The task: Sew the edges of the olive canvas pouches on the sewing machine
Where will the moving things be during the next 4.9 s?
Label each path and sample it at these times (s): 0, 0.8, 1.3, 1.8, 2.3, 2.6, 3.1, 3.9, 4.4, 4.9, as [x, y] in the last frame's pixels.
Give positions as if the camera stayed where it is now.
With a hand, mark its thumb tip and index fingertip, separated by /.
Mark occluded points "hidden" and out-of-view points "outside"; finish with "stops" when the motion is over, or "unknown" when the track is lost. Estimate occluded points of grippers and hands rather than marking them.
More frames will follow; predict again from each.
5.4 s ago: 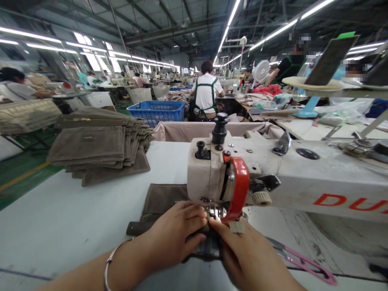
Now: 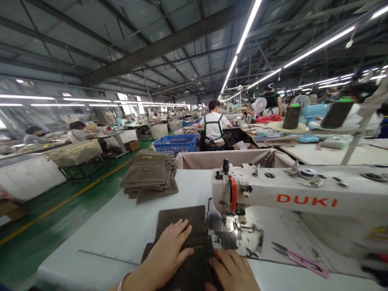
olive canvas pouch: [182, 247] [206, 278] [194, 281] [192, 228] [193, 233] [192, 233] [193, 232] [194, 230] stops
left hand: [190, 256]/[194, 231] [209, 262]/[210, 255] [208, 264]/[204, 268] unknown

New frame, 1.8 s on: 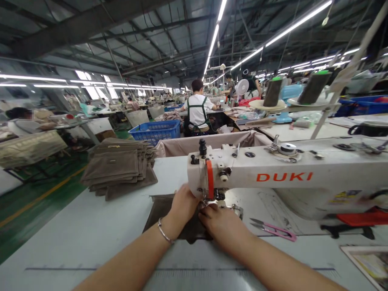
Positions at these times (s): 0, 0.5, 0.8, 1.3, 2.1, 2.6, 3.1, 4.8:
olive canvas pouch: [173, 218] [175, 222] [173, 222] [174, 220] [175, 218] [177, 217] [176, 218] [178, 207]
right hand: [207, 224]/[200, 220] [210, 234]/[204, 223] [210, 232]/[205, 223] [208, 230]/[205, 224] [237, 223]/[223, 216] [222, 231]/[217, 234] [216, 241]/[215, 238] [220, 235]/[207, 230]

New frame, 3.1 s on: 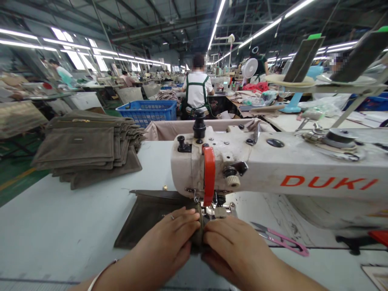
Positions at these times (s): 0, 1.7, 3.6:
olive canvas pouch: [158, 218] [162, 204] [164, 250]
left hand: [184, 238]/[201, 227] [192, 240]/[201, 241] [183, 217]/[190, 214]
right hand: [207, 251]/[206, 247] [213, 244]/[196, 238] [212, 234]/[199, 224]

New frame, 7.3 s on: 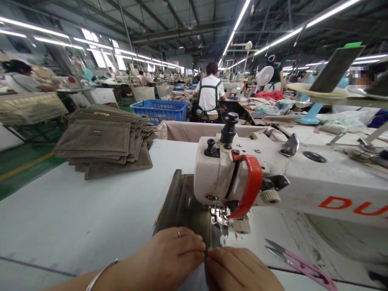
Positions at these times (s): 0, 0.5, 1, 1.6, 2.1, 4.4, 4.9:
olive canvas pouch: [185, 210] [183, 191] [184, 180] [177, 185] [166, 244] hidden hidden
left hand: [201, 265]/[211, 262] [202, 229]/[210, 228] [202, 211]/[205, 214] [198, 221]/[201, 217] outside/[207, 259] unknown

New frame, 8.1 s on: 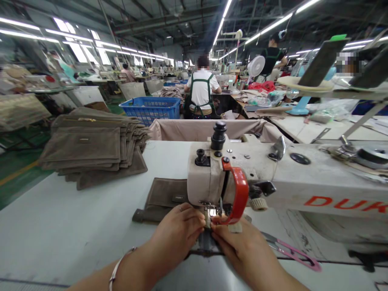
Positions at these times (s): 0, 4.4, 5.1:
olive canvas pouch: [82, 141] [71, 121] [154, 256]
left hand: [206, 221]/[210, 227] [62, 122]/[72, 126] [173, 245]/[172, 246]
right hand: [220, 231]/[211, 232] [218, 230]/[208, 227] [200, 269]/[197, 246]

